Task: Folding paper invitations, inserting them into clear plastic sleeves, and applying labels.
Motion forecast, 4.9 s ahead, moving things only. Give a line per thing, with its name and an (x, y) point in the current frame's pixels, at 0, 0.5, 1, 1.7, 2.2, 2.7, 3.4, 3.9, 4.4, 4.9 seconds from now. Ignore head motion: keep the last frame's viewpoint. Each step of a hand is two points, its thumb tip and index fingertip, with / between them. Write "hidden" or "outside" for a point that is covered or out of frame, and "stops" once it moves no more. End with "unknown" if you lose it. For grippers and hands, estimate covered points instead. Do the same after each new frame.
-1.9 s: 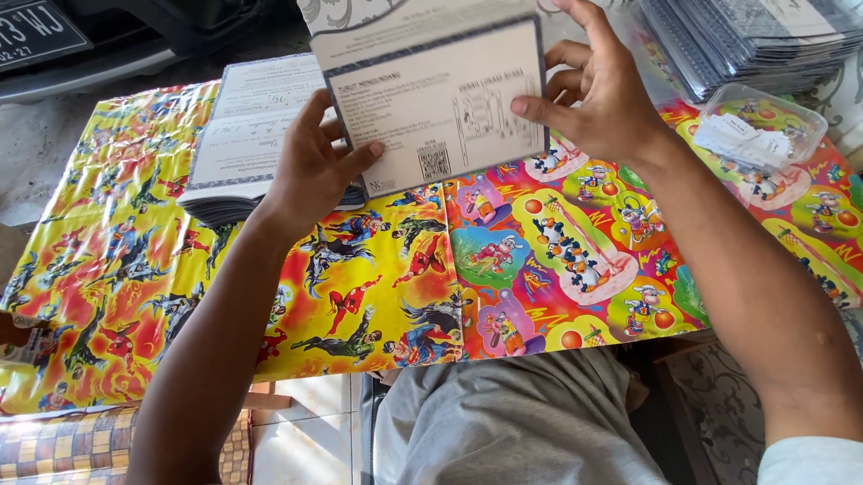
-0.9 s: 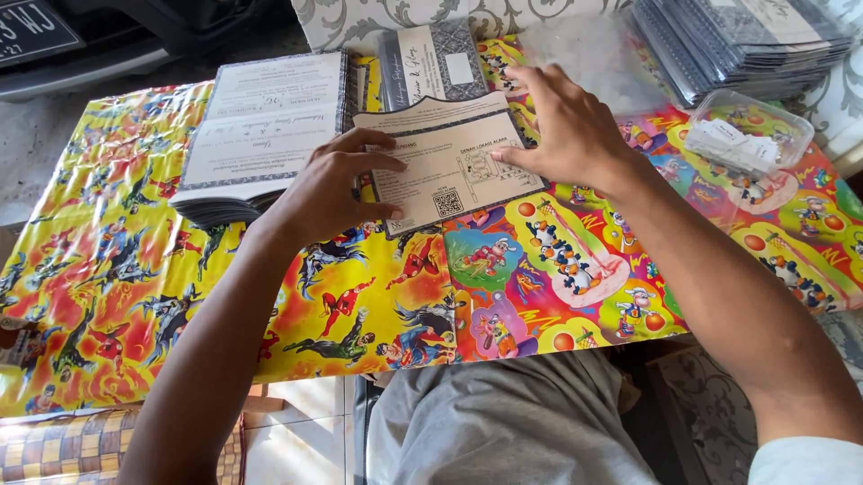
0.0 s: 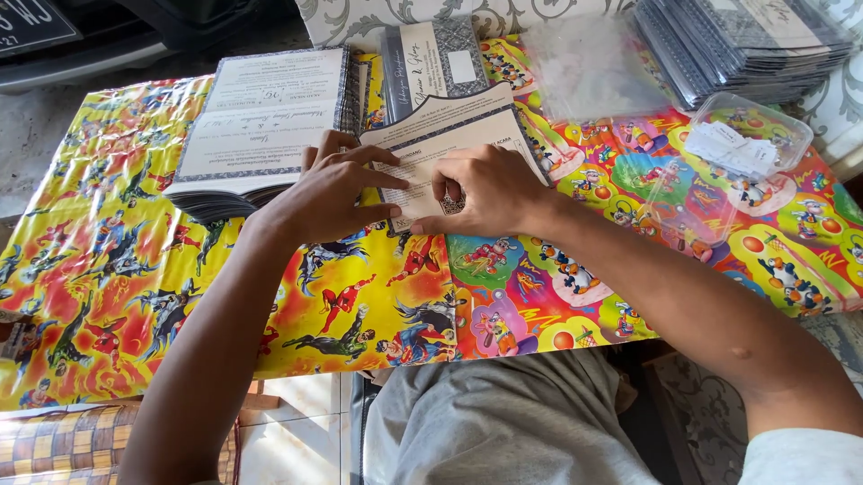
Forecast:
right hand: (412, 228)/(443, 201) (399, 230)/(443, 197) (395, 229)/(443, 198) (386, 231)/(443, 196) (389, 234)/(444, 203) (418, 225)/(464, 205) (453, 215)/(488, 201) (453, 215)/(490, 201) (471, 214)/(498, 204) (553, 188)/(570, 169)

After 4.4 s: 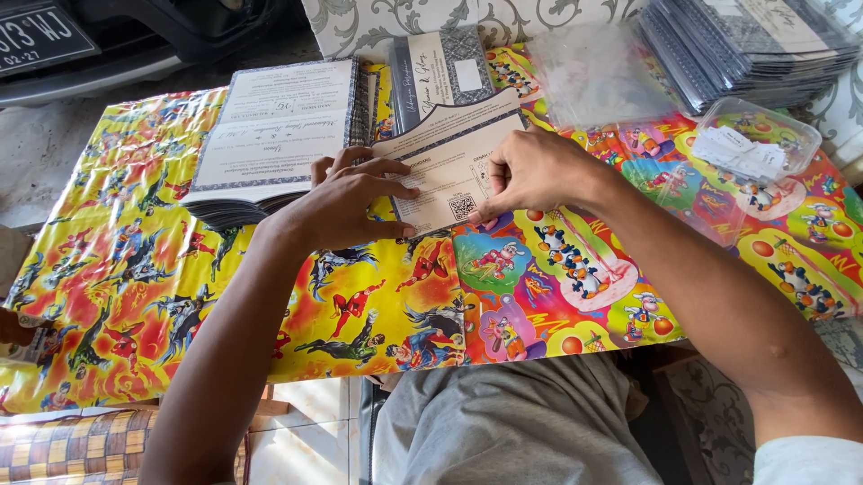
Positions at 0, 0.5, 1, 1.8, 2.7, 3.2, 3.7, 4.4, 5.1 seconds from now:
grey and cream paper invitation: (465, 162) (466, 162) (467, 162) (466, 163) (466, 162) (467, 163) (467, 163) (468, 185) (477, 206)
left hand: (413, 228)/(418, 196) (414, 230)/(420, 195) (413, 228)/(419, 196) (407, 215)/(416, 201) (415, 217)/(417, 200) (417, 217)/(418, 200) (413, 215)/(418, 198) (403, 234)/(417, 211) (414, 254)/(418, 224)
right hand: (479, 220)/(505, 210) (560, 194)/(577, 175) (576, 186)/(585, 174) (403, 239)/(464, 220) (430, 231)/(475, 218) (525, 208)/(548, 193) (562, 194)/(583, 175) (515, 151)/(512, 115) (475, 184)/(478, 137)

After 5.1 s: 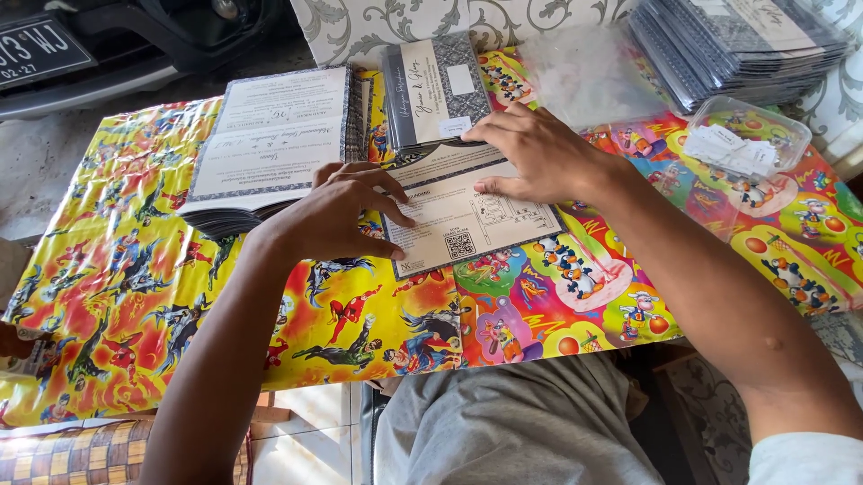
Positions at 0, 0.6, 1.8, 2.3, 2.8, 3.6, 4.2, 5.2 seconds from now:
left hand: (408, 258)/(412, 228) (407, 226)/(413, 190) (392, 207)/(389, 198) (390, 206)/(385, 200) (393, 204)/(383, 199) (394, 210)/(390, 194) (390, 204)/(382, 203) (393, 205)/(384, 201)
right hand: (467, 187)/(470, 140) (478, 188)/(477, 180) (439, 189)/(413, 197) (441, 190)/(411, 194) (489, 165)/(469, 182) (555, 145)/(534, 157) (420, 204)/(406, 195) (449, 194)/(443, 189)

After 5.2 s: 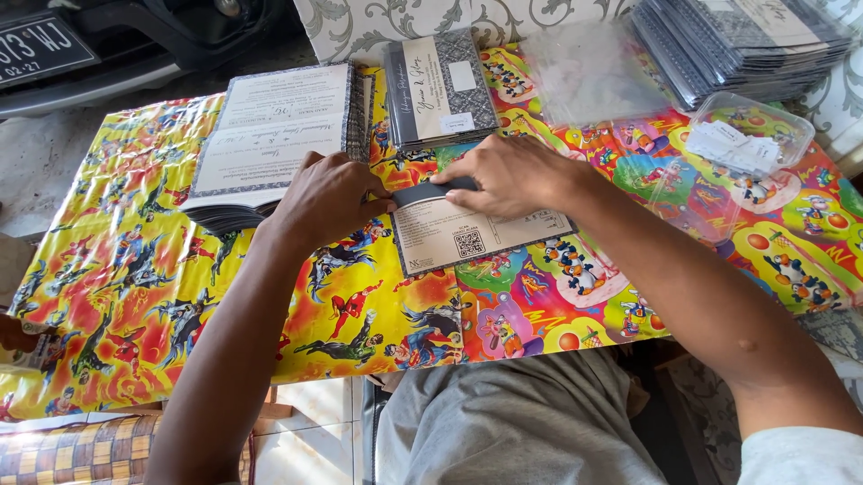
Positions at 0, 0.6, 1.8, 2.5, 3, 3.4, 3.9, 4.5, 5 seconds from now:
grey and cream paper invitation: (479, 216) (479, 216) (479, 214) (462, 125) (479, 188) stops
left hand: (394, 201)/(386, 198) (393, 201)/(388, 198) (395, 201)/(389, 196) (372, 169)/(367, 178) (444, 245)/(426, 222) (419, 240)/(418, 196) stops
right hand: (450, 190)/(444, 186) (530, 161)/(520, 163) (526, 181)/(533, 162) (547, 117)/(575, 95) (498, 191)/(511, 180) (426, 247)/(453, 216) (419, 254)/(451, 217) (509, 224)/(522, 200) (582, 202)/(591, 169)

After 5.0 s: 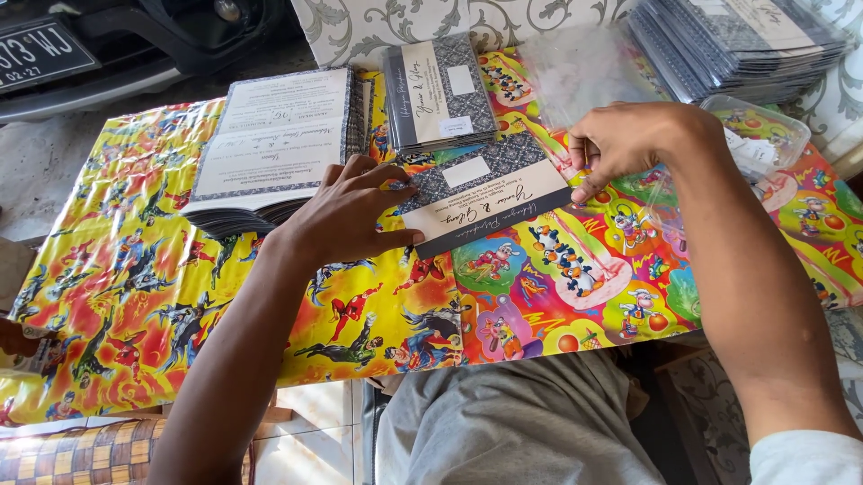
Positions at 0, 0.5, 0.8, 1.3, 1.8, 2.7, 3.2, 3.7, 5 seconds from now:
grey and cream paper invitation: (483, 193) (477, 209) (475, 208) (479, 208) (483, 208) (485, 207) (439, 217) (299, 170) (306, 207)
left hand: (418, 240)/(415, 194) (415, 239)/(417, 205) (411, 238)/(413, 207) (417, 239)/(413, 208) (418, 239)/(415, 207) (426, 231)/(418, 175) (418, 200)/(411, 171) (271, 189)/(227, 120) (282, 180)/(256, 167)
right hand: (580, 204)/(588, 171) (437, 176)/(431, 181) (427, 186)/(413, 188) (447, 175)/(430, 182) (533, 155)/(507, 175) (526, 207)/(514, 146) (469, 159)/(463, 95) (603, 144)/(582, 80) (630, 33)/(631, 35)

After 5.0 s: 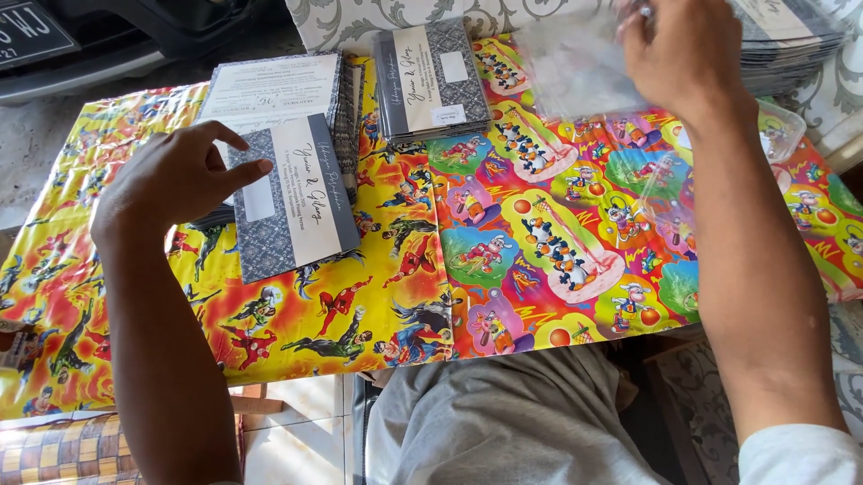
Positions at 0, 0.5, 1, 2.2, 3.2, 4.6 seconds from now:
clear plastic sleeve: (583, 57) (581, 40) (488, 46) (478, 70) stops
left hand: (268, 166)/(241, 153) (281, 118)/(259, 88) (400, 115)/(338, 28) (399, 84)/(399, 82) (362, 61)/(367, 69) (350, 65)/(357, 66)
right hand: (631, 18)/(632, 21) outside (564, 25)/(568, 19) (574, 6)/(565, 2) (567, 9)/outside (586, 4)/outside

